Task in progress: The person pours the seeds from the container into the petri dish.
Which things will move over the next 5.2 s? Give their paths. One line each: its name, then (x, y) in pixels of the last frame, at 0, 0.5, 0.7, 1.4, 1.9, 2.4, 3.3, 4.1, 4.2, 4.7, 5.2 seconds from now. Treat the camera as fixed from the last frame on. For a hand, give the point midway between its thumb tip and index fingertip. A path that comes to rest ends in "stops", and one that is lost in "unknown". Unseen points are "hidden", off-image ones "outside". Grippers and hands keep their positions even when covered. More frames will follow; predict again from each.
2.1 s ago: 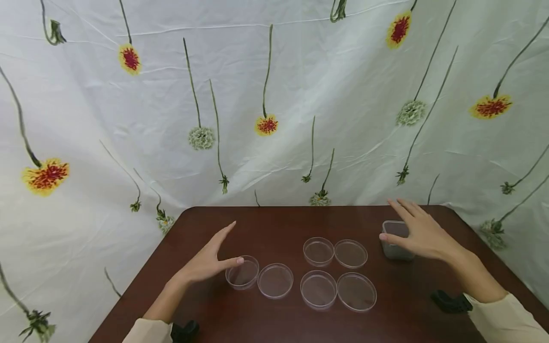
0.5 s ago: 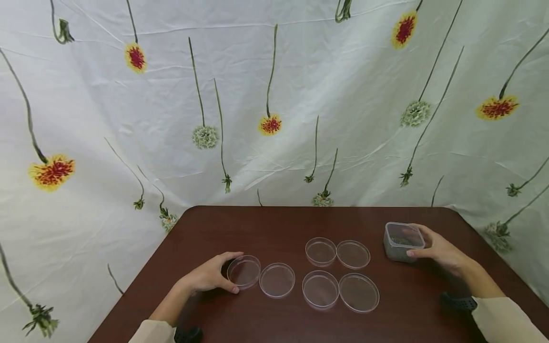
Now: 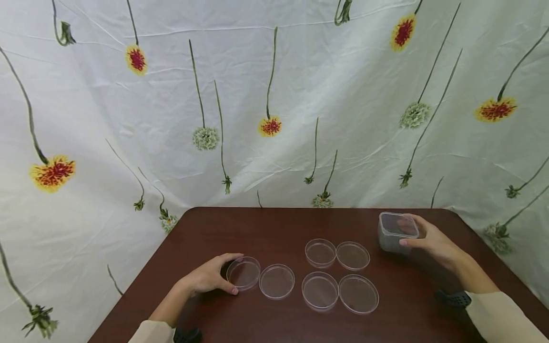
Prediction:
clear square plastic container of seeds: (398, 232) (371, 220) (359, 217) (315, 216) (298, 219) (282, 222) (266, 233) (259, 242) (258, 242) (253, 246) (252, 248)
right hand: (388, 227) (362, 213) (351, 212) (308, 211) (291, 213) (275, 217) (257, 230) (249, 238) (249, 239) (244, 242) (243, 243)

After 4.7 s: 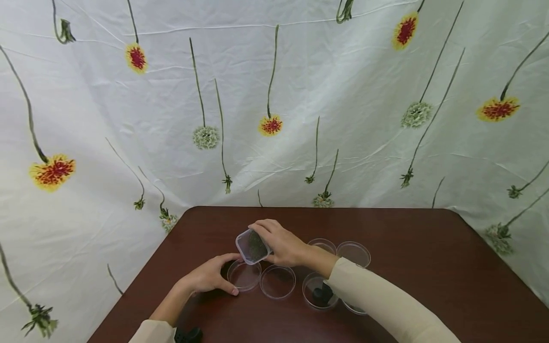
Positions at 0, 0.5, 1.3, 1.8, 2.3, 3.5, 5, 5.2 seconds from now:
clear square plastic container of seeds: (253, 246) (252, 248) (251, 248) (249, 249) (248, 249) (249, 245) (254, 235) (255, 234)
right hand: (245, 242) (244, 243) (244, 240) (243, 242) (241, 242) (241, 240) (246, 229) (248, 226)

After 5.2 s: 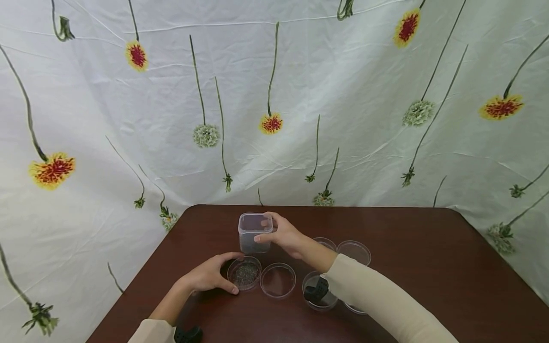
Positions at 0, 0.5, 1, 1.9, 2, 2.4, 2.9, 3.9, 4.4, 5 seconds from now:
clear square plastic container of seeds: (256, 232) (258, 226) (269, 222) (299, 215) (304, 214) (319, 214) (340, 217) (382, 229) (399, 241) (404, 250)
right hand: (248, 225) (252, 218) (262, 214) (291, 208) (296, 207) (310, 208) (331, 209) (373, 221) (387, 233) (394, 242)

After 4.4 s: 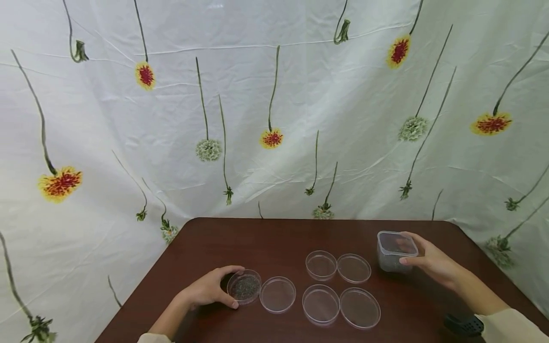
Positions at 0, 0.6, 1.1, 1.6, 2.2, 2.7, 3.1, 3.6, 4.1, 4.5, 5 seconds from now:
right hand: (387, 245) (394, 254) (393, 252) (398, 238) (380, 220) (353, 221) (330, 225) (305, 236) (280, 254) (269, 272) (266, 284)

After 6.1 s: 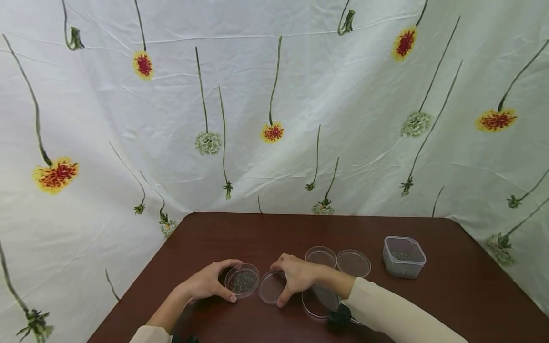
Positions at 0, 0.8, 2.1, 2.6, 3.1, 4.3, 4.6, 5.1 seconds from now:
clear round petri dish lid: (275, 288) (267, 271) (242, 273) (241, 277) stops
left hand: (230, 278) (230, 278) (230, 276) (228, 276) (229, 276) (228, 274) (227, 267) (237, 246)
right hand: (263, 285) (252, 265) (232, 269) (231, 274) (230, 275) (234, 271) (239, 261) (255, 242)

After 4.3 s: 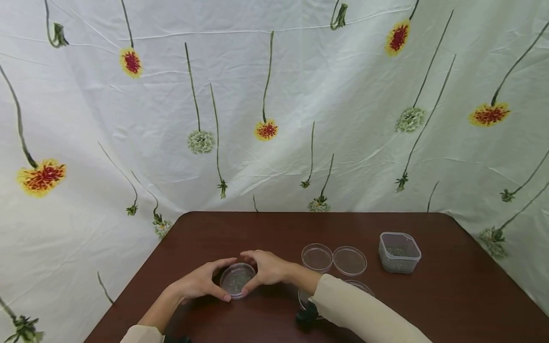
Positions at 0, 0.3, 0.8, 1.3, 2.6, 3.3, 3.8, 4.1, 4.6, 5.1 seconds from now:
clear square plastic container of seeds: (400, 252) (400, 252) (400, 252) (400, 252) (400, 252) (400, 252) (400, 252) (400, 253) (403, 251) (393, 239)
left hand: (223, 274) (222, 267) (232, 246) (254, 238) (296, 246) (301, 255) stops
right hand: (230, 271) (235, 261) (250, 241) (273, 229) (337, 218) (389, 218) (399, 241) (393, 247) (394, 245) (383, 232)

